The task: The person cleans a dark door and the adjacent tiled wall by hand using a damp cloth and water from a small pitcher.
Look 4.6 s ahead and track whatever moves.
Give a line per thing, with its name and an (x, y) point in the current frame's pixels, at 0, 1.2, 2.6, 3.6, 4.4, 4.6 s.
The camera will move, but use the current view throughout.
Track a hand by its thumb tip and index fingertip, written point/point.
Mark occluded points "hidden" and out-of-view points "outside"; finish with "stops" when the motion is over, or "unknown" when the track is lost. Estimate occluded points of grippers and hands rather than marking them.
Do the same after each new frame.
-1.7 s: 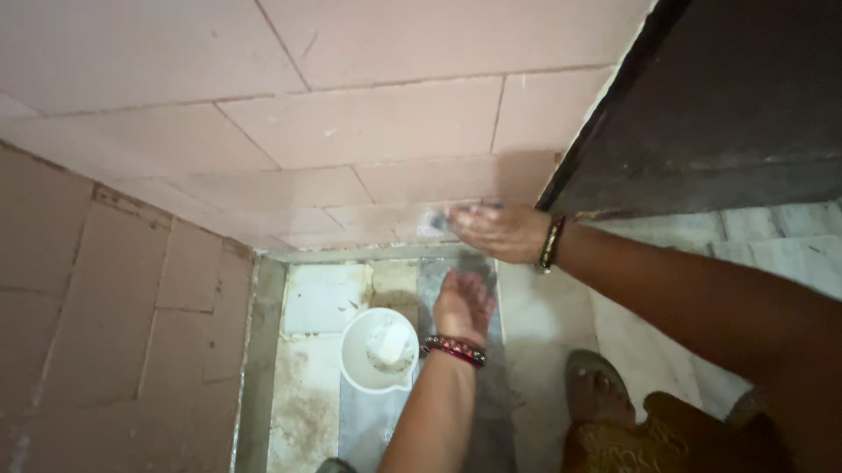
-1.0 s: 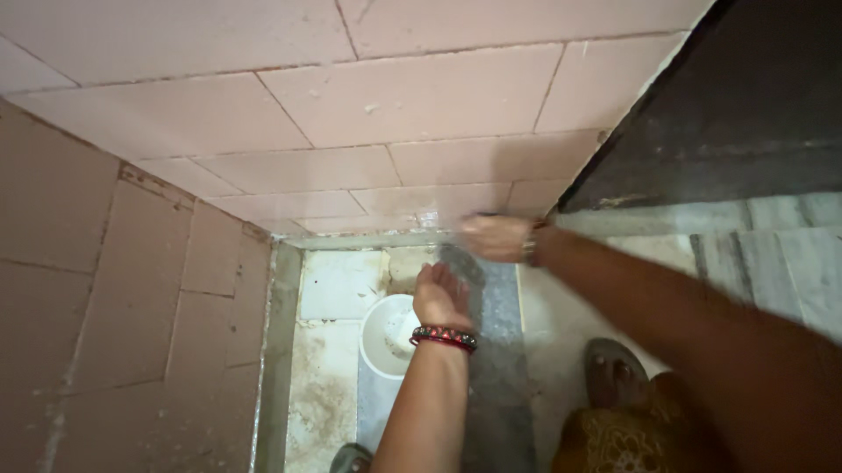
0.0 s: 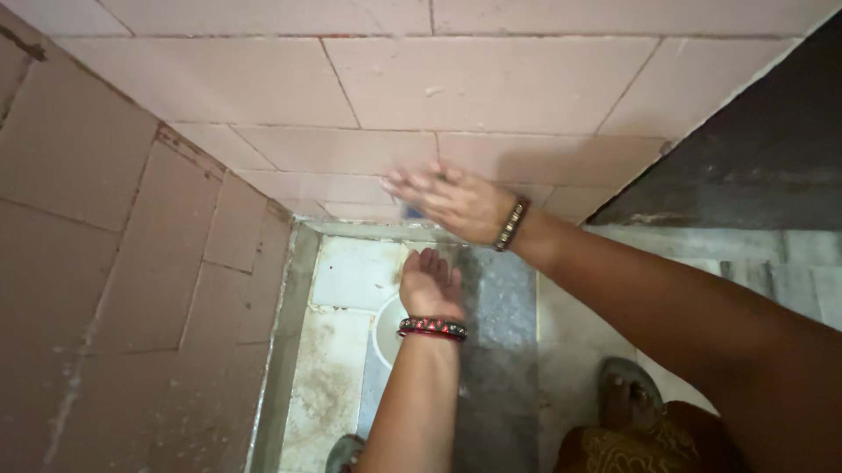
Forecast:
white plastic pitcher: (389, 331) (389, 331) (389, 331) (389, 331) (409, 294) (415, 307)
blue-grey cloth: (414, 206) (437, 199) (262, 156) (462, 224) (389, 317) (411, 318)
left hand: (410, 254)/(427, 247) (439, 205)/(435, 198) (284, 149)/(282, 157) (478, 221)/(480, 212) (384, 309)/(371, 306) (387, 313)/(377, 302)
right hand: (430, 211)/(402, 190) (477, 197)/(453, 184) (487, 183)/(481, 178) (454, 253)/(445, 203) (390, 313)/(385, 300) (409, 319)/(402, 301)

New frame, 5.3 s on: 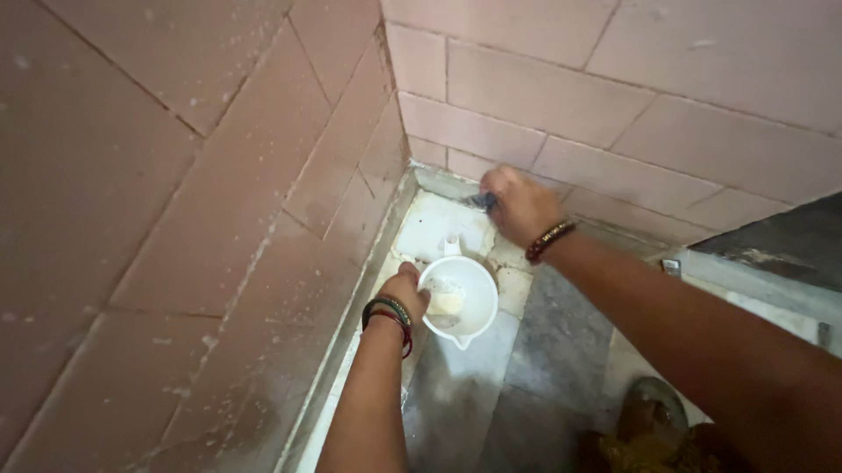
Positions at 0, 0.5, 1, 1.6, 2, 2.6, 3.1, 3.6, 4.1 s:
white plastic pitcher: (457, 298) (517, 282) stops
blue-grey cloth: (484, 201) (594, 255) (597, 229) (599, 212) (596, 225) (594, 254) (571, 241) (587, 244) (475, 172)
left hand: (424, 290)/(414, 278) (488, 275)/(473, 254) (585, 269)/(570, 261) (592, 260)/(574, 255) (600, 247)/(596, 228) (591, 290)/(575, 278) (559, 299)/(552, 288) (516, 261)/(521, 257) (501, 235)/(492, 200)
right hand: (491, 211)/(486, 198) (636, 271)/(633, 260) (619, 256)/(609, 244) (605, 241)/(599, 226) (606, 249)/(594, 232) (617, 269)/(619, 264) (589, 258)/(587, 252) (602, 256)/(598, 249) (491, 206)/(482, 190)

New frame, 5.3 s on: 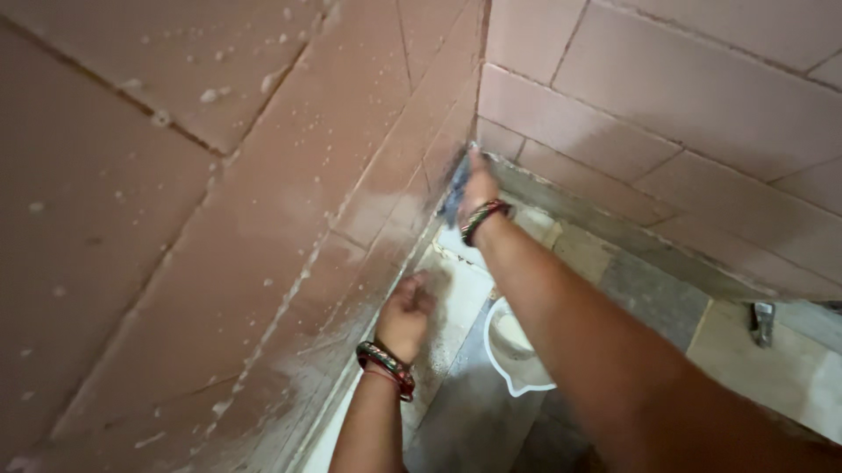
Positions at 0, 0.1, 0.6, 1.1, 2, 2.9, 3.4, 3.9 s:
white plastic pitcher: (516, 347) (516, 347) (516, 347) (516, 347) (516, 347) (556, 385) hidden hidden
blue-grey cloth: (457, 189) (446, 198) (448, 175) (420, 236) (419, 165) (516, 304) outside outside
left hand: (426, 301)/(427, 278) (410, 300)/(422, 266) (395, 270)/(391, 256) (371, 280)/(377, 276) (345, 290)/(359, 268) (489, 303)/(483, 276) outside unknown
right hand: (465, 172)/(459, 179) (446, 195)/(441, 201) (463, 157)/(455, 161) (405, 239)/(402, 244) (411, 163)/(418, 164) (531, 314)/(535, 294) outside outside

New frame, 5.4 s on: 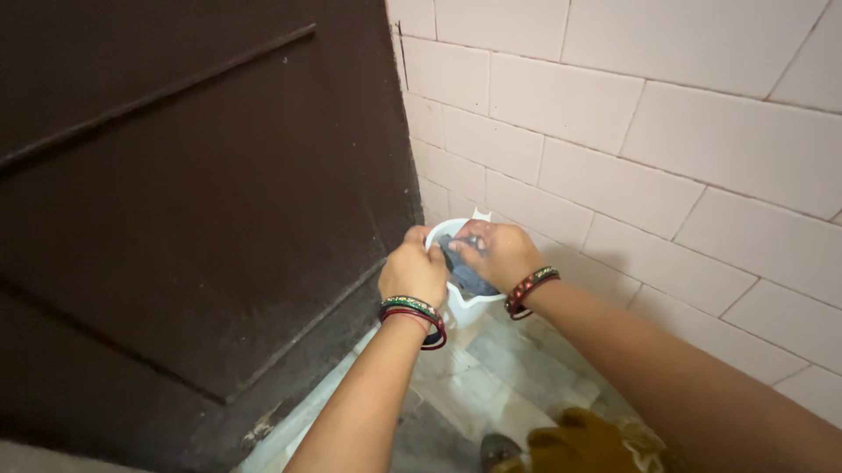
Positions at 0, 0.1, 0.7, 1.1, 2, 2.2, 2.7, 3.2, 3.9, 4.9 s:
white plastic pitcher: (467, 260) (471, 251) (514, 259) (516, 259) (483, 291) (462, 298) (446, 306) (423, 286) (431, 320) (333, 299)
blue-grey cloth: (463, 263) (470, 268) (491, 285) (493, 265) (502, 222) (474, 168) (455, 244) (436, 198) (452, 251) (347, 340)
left hand: (435, 245)/(428, 236) (442, 240)/(435, 231) (479, 246)/(477, 233) (482, 251)/(477, 237) (461, 295)/(454, 280) (444, 309)/(442, 296) (431, 325)/(433, 312) (409, 307)/(408, 295) (422, 351)/(418, 333) (337, 335)/(329, 321)
right hand: (458, 247)/(464, 239) (461, 252)/(464, 240) (497, 301)/(498, 295) (493, 273)/(501, 271) (508, 235)/(495, 217) (481, 183)/(465, 158) (458, 258)/(450, 240) (439, 216)/(437, 205) (461, 274)/(457, 263) (342, 349)/(346, 345)

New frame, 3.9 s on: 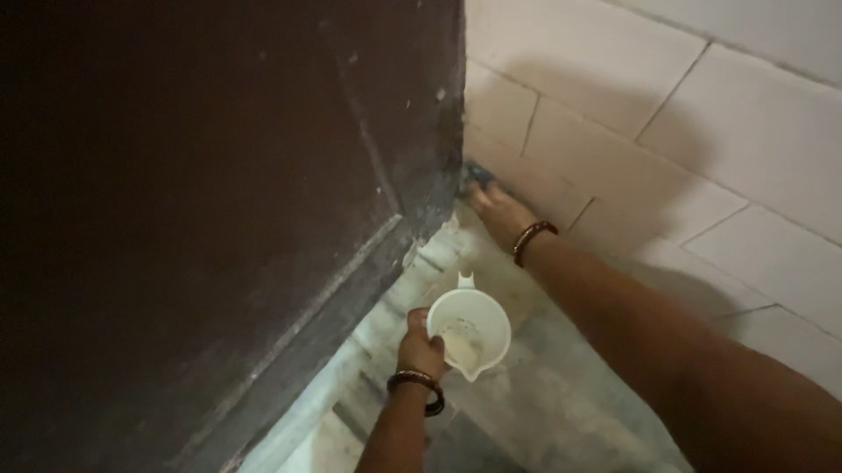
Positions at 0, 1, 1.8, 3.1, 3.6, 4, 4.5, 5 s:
white plastic pitcher: (468, 330) (296, 381) outside outside stops
blue-grey cloth: (475, 176) (312, 356) (336, 265) outside outside (118, 431) outside (233, 119)
left hand: (433, 338)/(425, 311) (288, 376)/(269, 351) outside outside outside outside outside/(152, 459) (81, 426)/(95, 401)
right hand: (490, 216)/(482, 197) (303, 377)/(311, 361) (338, 263)/(363, 248) outside outside (153, 458)/(139, 425) outside (210, 136)/(230, 101)

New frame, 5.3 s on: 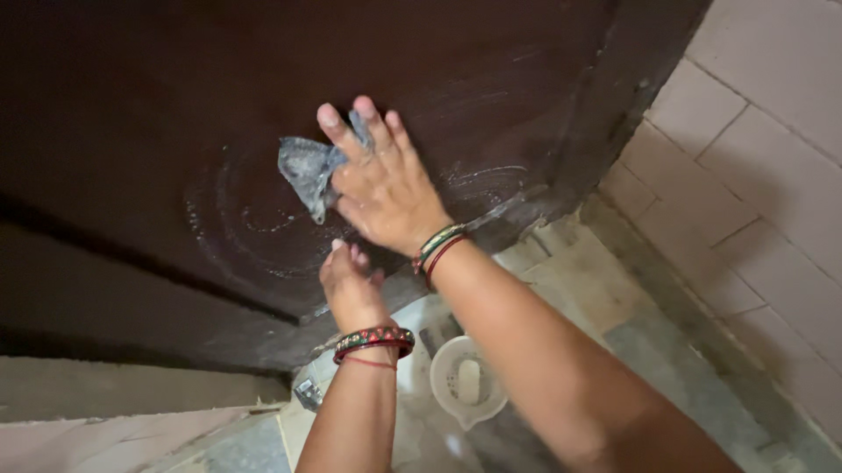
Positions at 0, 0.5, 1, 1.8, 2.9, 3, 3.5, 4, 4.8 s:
blue-grey cloth: (316, 166) (212, 174) (343, 34) outside outside outside outside outside outside
left hand: (337, 235)/(355, 239) (266, 246)/(259, 235) (386, 108)/(336, 59) (308, 62)/outside (167, 89)/outside outside outside (412, 71)/outside outside
right hand: (335, 197)/(347, 184) (241, 218)/(256, 140) (318, 117)/(333, 90) outside (311, 87)/outside (343, 90)/outside (476, 21)/outside outside outside

